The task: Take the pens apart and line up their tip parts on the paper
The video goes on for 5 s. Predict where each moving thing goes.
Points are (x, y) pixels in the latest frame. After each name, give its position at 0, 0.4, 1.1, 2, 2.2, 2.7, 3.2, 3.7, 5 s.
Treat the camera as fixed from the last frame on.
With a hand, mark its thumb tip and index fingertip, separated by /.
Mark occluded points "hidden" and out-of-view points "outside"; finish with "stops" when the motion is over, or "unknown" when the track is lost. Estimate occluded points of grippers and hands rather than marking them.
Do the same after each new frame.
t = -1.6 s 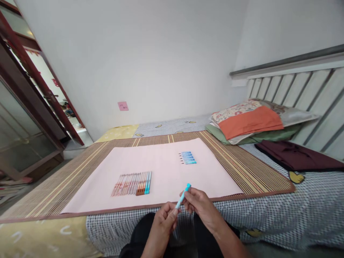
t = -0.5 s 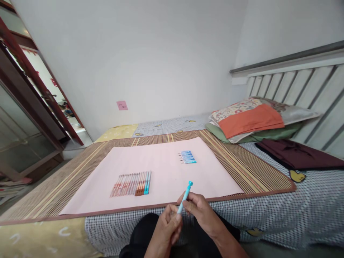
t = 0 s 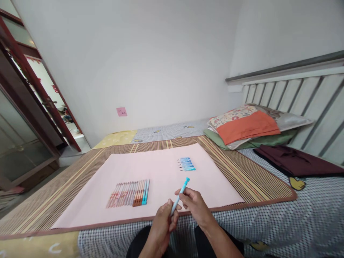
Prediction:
turquoise pen barrel: (184, 186) (179, 164) (178, 159) (185, 163) (180, 168) (174, 177) (174, 182) (172, 181) (170, 184)
pale blue pen tip section: (175, 205) (173, 175) (173, 168) (174, 170) (171, 170) (169, 170) (175, 171) hidden (192, 174)
white pen refill: hidden hidden hidden (176, 166) (172, 165) (171, 166) (178, 167) (188, 165) (199, 171)
left hand: (171, 197)/(178, 208) (170, 173)/(173, 182) (171, 166)/(176, 174) (172, 170)/(175, 175) (170, 170)/(173, 173) (169, 171)/(172, 173) (174, 173)/(175, 178) (173, 173)/(175, 177) (171, 176)/(170, 177)
right hand: (178, 192)/(175, 194) (173, 169)/(172, 170) (174, 163)/(175, 159) (181, 163)/(182, 164) (176, 167)/(177, 169) (173, 169)/(173, 178) (177, 164)/(179, 169) (190, 158)/(188, 162) (199, 173)/(196, 173)

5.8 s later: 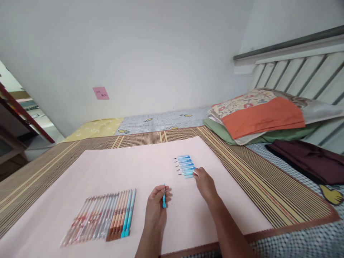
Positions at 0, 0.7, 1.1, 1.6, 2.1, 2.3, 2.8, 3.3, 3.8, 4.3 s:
white pen refill: (196, 173) (199, 170) (192, 182) (193, 179) (192, 179) (190, 178) (190, 178) (189, 178) (184, 179) (186, 179)
right hand: (197, 175)/(193, 176) (201, 165)/(196, 172) (195, 172)/(194, 175) (203, 177)/(202, 175) (200, 177)/(201, 178) (199, 177)/(200, 178) (199, 177)/(200, 179) (199, 176)/(200, 179) (189, 179)/(187, 180) (172, 188)/(172, 188)

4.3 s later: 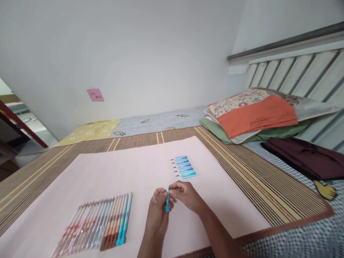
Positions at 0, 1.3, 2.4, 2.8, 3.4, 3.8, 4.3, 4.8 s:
turquoise pen barrel: (168, 201) (189, 182) (190, 180) stops
right hand: (170, 191)/(169, 190) (192, 182)/(188, 181) (200, 179)/(196, 183) (198, 180)/(199, 177) (195, 180)/(198, 178) (196, 180)/(198, 179) (196, 180)/(198, 179) (198, 176)/(193, 175)

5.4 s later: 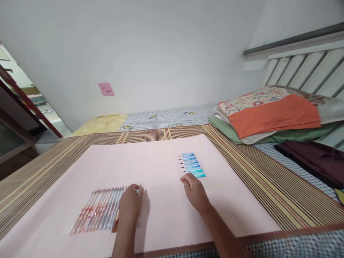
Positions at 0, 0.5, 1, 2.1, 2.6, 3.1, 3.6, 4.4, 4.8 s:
turquoise pen barrel: hidden hidden hidden (166, 214) (181, 171) (188, 172) (189, 172) (192, 172) (194, 170)
pale blue pen tip section: (140, 190) (139, 189) (143, 191) (157, 191) (169, 180) (178, 182) stops
left hand: (139, 188)/(138, 189) (139, 192)/(138, 195) (144, 190)/(143, 189) (157, 186)/(154, 181) (165, 184)/(161, 183) (176, 186)/(174, 186) (174, 182)/(178, 194) (176, 183)/(175, 189) (172, 181)/(177, 192)
right hand: (188, 182)/(181, 183) (187, 182)/(181, 184) (186, 183)/(180, 184) (182, 183)/(177, 185) (181, 178)/(177, 179) (180, 179)/(177, 178) (181, 177)/(177, 179) (184, 174)/(180, 176) (185, 173)/(181, 174)

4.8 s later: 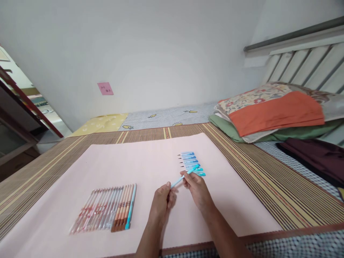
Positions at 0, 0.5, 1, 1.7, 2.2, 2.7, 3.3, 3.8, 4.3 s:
turquoise pen barrel: (192, 170) (200, 169) (194, 171) (161, 194) stops
pale blue pen tip section: (177, 183) (176, 183) (162, 175) (161, 171) stops
white pen refill: hidden (183, 176) (166, 165) (164, 162) (159, 161) (158, 161) (158, 162) stops
left hand: (171, 180)/(176, 191) (174, 183)/(172, 192) (162, 179)/(163, 181) (159, 175)/(162, 179) (155, 174)/(160, 177) stops
right hand: (185, 172)/(180, 174) (193, 169)/(192, 168) (193, 169)/(192, 170) (160, 190)/(157, 204) (183, 163)/(180, 164) (183, 164)/(181, 165) (171, 174)/(169, 173) (159, 191)/(156, 194) (164, 190)/(162, 184)

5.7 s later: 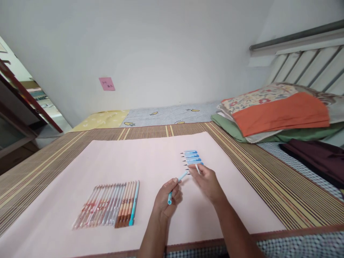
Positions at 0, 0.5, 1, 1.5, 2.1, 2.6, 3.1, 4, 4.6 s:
pale blue pen tip section: (183, 176) (199, 176) stops
white pen refill: hidden (216, 172) (212, 174) (209, 172) (210, 172) (209, 172) (205, 176) (202, 182) (198, 178)
left hand: (178, 178)/(180, 184) (173, 176)/(175, 177) (174, 176)/(176, 179) stops

